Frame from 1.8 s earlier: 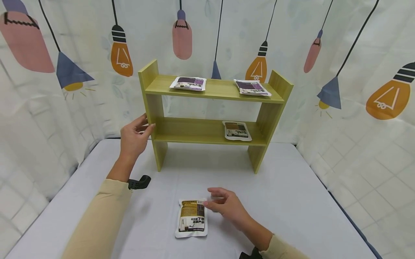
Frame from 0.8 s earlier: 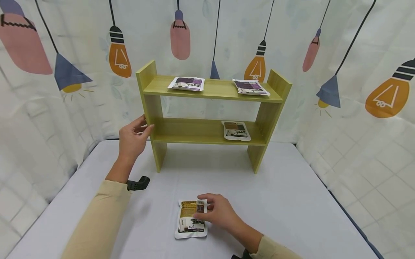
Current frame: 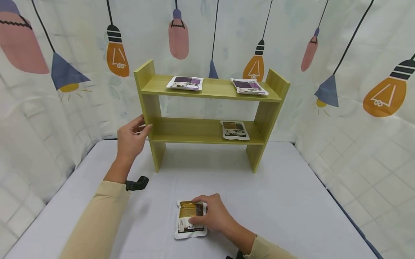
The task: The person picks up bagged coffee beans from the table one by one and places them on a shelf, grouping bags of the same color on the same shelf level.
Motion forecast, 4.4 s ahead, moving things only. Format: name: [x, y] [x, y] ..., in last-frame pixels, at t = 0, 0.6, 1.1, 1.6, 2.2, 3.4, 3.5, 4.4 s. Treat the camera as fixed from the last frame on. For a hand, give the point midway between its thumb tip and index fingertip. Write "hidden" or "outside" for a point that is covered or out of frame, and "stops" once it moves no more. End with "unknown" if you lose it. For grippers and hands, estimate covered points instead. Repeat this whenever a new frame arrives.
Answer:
yellow and white coffee bag: [191, 219] [191, 219] [190, 219] [190, 219] [190, 219] [188, 204] [188, 202] [186, 185]
right hand: [182, 215] [179, 215] [179, 215] [179, 215] [179, 215] [179, 200] [179, 199] [177, 182]

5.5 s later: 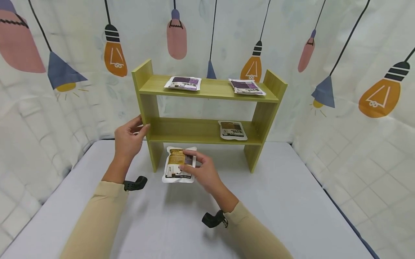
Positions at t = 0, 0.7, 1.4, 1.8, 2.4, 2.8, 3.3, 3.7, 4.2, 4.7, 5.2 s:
yellow and white coffee bag: [180, 165] [179, 153] [179, 148] [179, 146] [178, 145] [178, 143] [179, 139] [179, 138] [180, 135] stops
right hand: [173, 161] [173, 149] [172, 145] [171, 147] [171, 148] [171, 146] [172, 143] [173, 141] [173, 138] stops

